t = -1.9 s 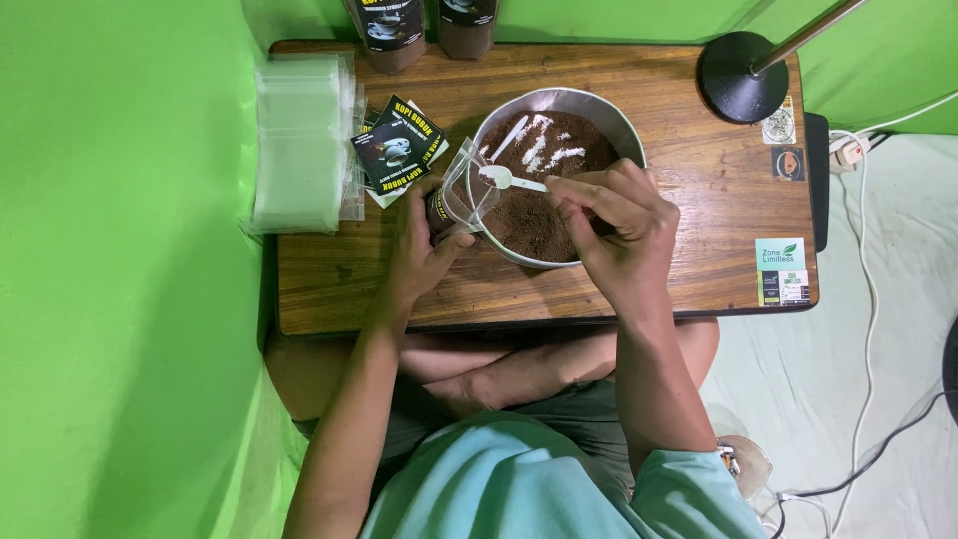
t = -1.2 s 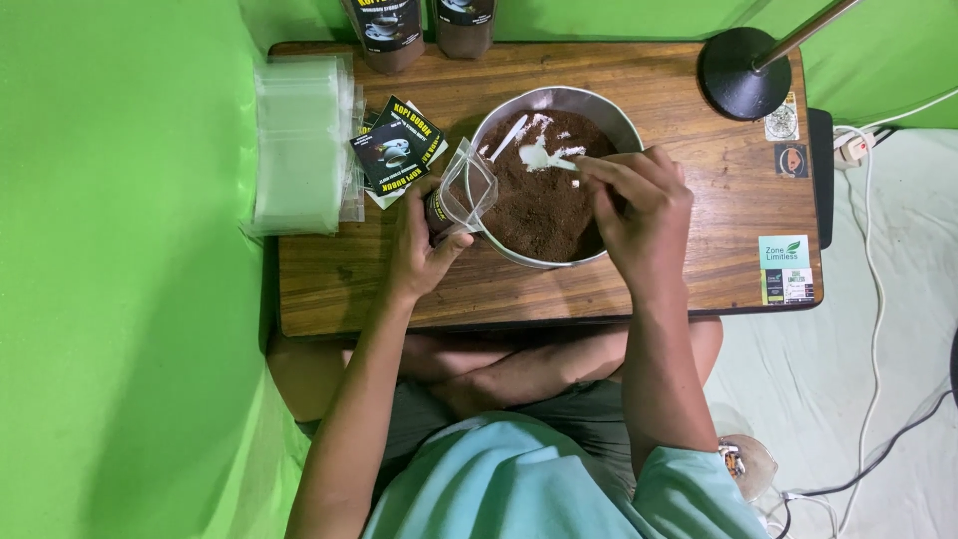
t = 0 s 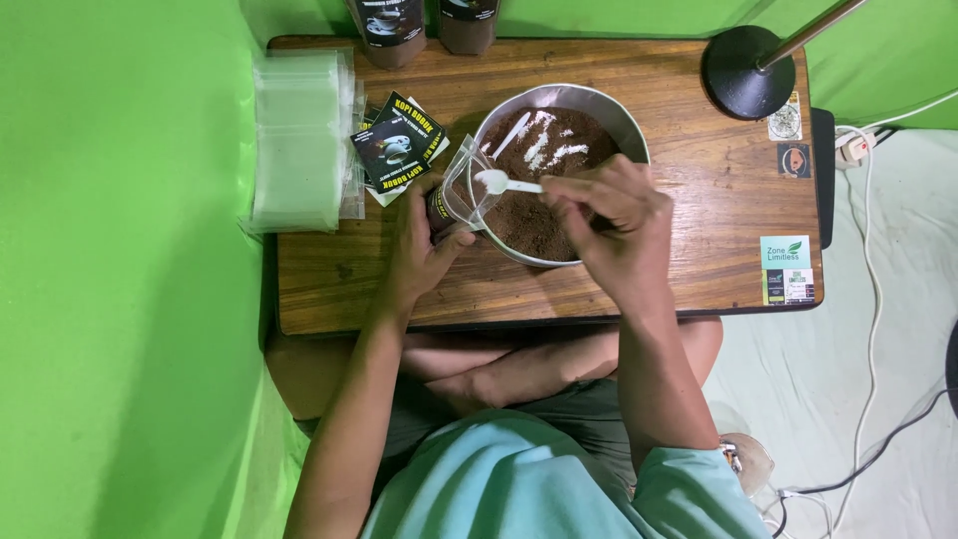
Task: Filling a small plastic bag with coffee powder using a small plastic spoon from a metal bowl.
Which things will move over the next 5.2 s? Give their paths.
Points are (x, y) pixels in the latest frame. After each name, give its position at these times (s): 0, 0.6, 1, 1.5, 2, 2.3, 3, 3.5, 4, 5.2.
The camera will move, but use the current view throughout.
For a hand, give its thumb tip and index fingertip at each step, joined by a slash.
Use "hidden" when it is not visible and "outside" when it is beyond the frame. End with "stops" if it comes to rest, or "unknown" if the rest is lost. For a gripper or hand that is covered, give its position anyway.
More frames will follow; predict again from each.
small white plastic spoon: (515, 186) (560, 157) (556, 174) (558, 176) (527, 185) (518, 181) (564, 154) (557, 182) (576, 159) (505, 181)
right hand: (556, 194)/(546, 188) (600, 172)/(587, 167) (579, 187)/(573, 180) (580, 189)/(575, 177) (561, 196)/(555, 193) (560, 191)/(547, 189) (593, 173)/(583, 166) (575, 191)/(574, 187) (605, 172)/(605, 165) (548, 196)/(533, 193)

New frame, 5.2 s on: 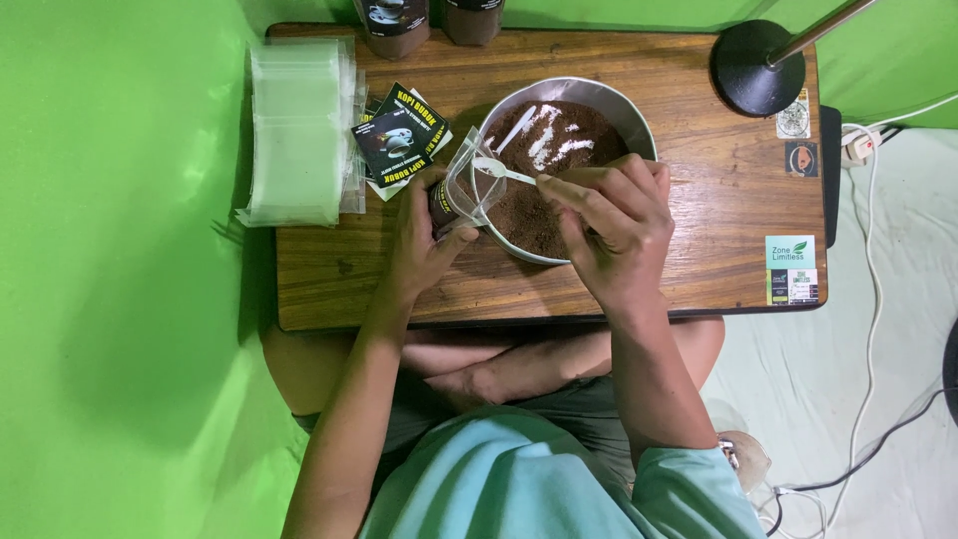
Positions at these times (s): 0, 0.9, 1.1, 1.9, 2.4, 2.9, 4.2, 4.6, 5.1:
small white plastic spoon: (512, 175) (559, 164) (573, 156) (504, 181) (554, 164) (566, 155) (567, 152) (557, 169) (564, 155)
right hand: (555, 191)/(540, 188) (582, 177)/(573, 171) (597, 169)/(590, 159) (560, 194)/(535, 191) (574, 176)/(568, 169) (587, 167)/(578, 156) (594, 165)/(587, 157) (583, 177)/(571, 168) (591, 167)/(593, 154)

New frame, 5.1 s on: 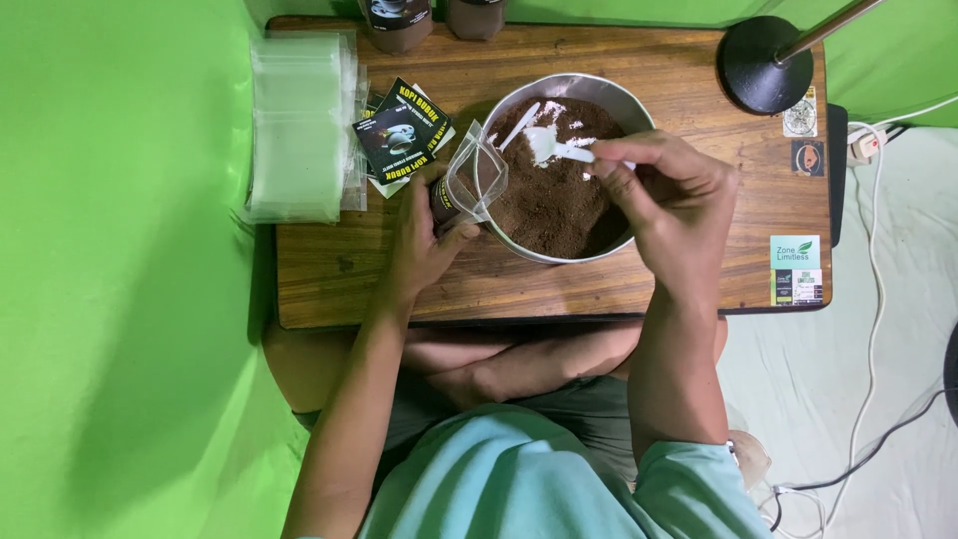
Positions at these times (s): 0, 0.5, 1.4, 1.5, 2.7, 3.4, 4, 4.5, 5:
small white plastic spoon: (570, 151) (526, 167) (560, 166) (564, 165) (522, 169) (564, 165) (579, 152) (519, 171) (517, 162)
right hand: (598, 163)/(600, 150) (574, 181)/(554, 175) (587, 177)/(574, 168) (591, 174)/(577, 163) (570, 182)/(554, 177) (588, 175)/(578, 167) (605, 162)/(598, 147) (562, 182)/(547, 172) (568, 177)/(548, 171)

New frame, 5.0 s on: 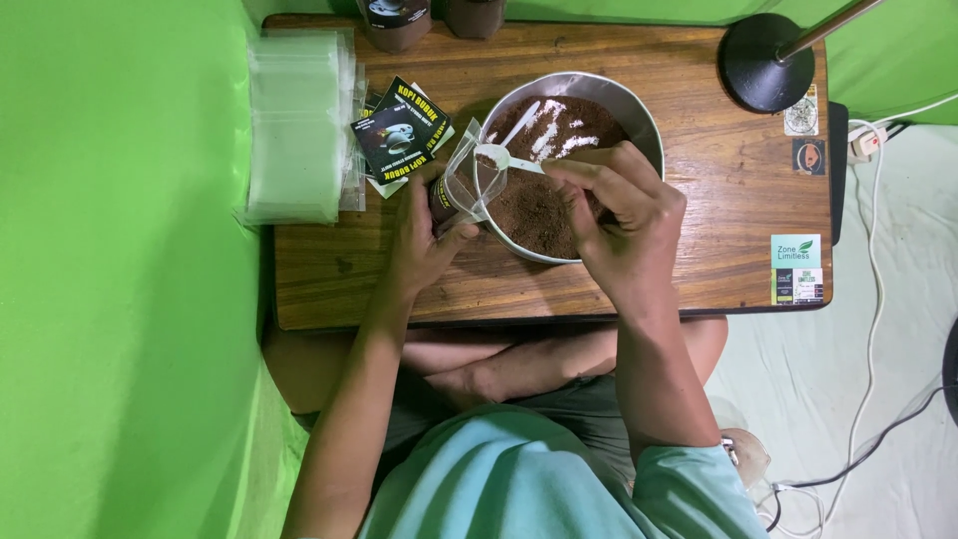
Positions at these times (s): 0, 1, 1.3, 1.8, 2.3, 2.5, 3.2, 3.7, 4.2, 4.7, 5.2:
small white plastic spoon: (518, 163) (576, 159) (596, 145) (518, 168) (501, 163) (540, 143) (558, 146) (545, 164) (512, 168) (568, 134) (562, 145)
right hand: (568, 178)/(549, 172) (608, 172)/(593, 164) (619, 156)/(616, 147) (560, 181)/(544, 171) (562, 178)/(532, 172) (598, 158)/(572, 152) (586, 152)/(574, 146) (586, 171)/(571, 160) (578, 176)/(541, 177) (595, 146)/(588, 138) (593, 152)/(577, 144)

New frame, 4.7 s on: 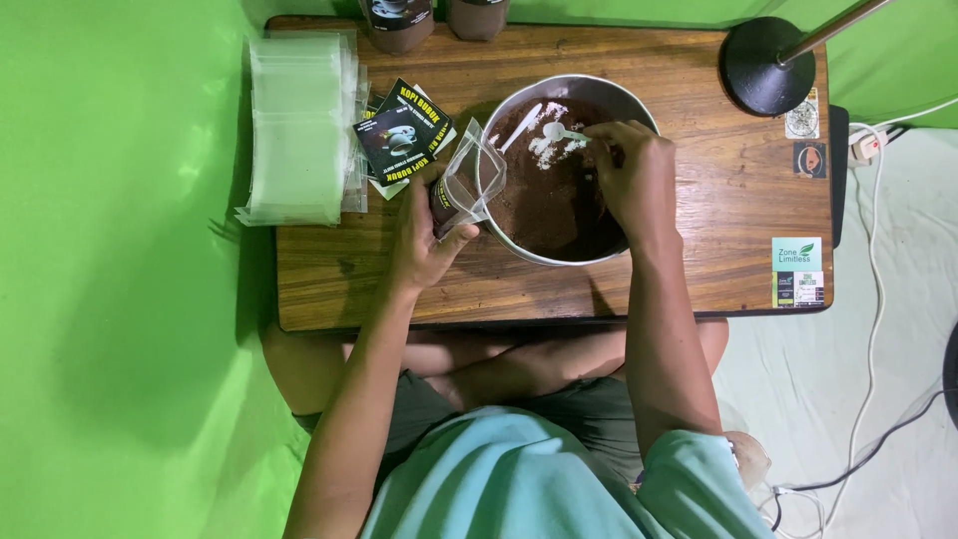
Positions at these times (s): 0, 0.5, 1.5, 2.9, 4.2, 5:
small white plastic spoon: (570, 135) (565, 145) (511, 164) (555, 156) (562, 155) (532, 166)
right hand: (597, 146)/(590, 138) (595, 152)/(579, 144) (578, 179)/(546, 173) (602, 165)/(585, 154) (588, 163)/(573, 154) (580, 173)/(559, 166)

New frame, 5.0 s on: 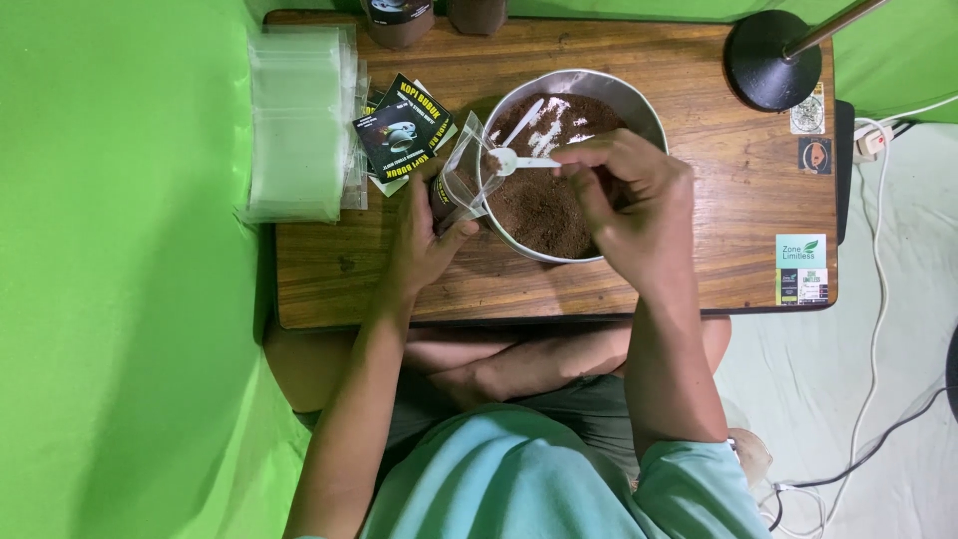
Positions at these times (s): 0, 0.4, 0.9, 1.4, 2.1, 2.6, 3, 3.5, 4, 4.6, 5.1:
small white plastic spoon: (530, 162) (520, 161) (545, 137) (558, 162) (547, 152) (512, 164) (546, 140) (566, 167) (584, 136) (499, 165) (463, 190)
clear labeled plastic pouch of coffee powder: (465, 174) (467, 174) (467, 173) (463, 173) (466, 174) (464, 174) (466, 172) (463, 175) (462, 172) (462, 173) (446, 195)
left hand: (486, 225)/(458, 169) (487, 225)/(458, 169) (490, 223)/(459, 167) (485, 221)/(458, 165) (485, 223)/(455, 168) (484, 223)/(457, 169) (486, 223)/(458, 167) (483, 225)/(456, 168) (487, 224)/(458, 168) (480, 222)/(456, 165) (459, 226)/(449, 163)
right hand: (579, 169)/(557, 162) (577, 169)/(548, 161) (606, 157)/(576, 146) (585, 167)/(572, 160) (589, 155)/(575, 148) (573, 174)/(544, 164) (614, 161)/(582, 150) (599, 174)/(580, 163) (623, 136)/(610, 128) (564, 175)/(536, 172) (525, 178)/(490, 167)

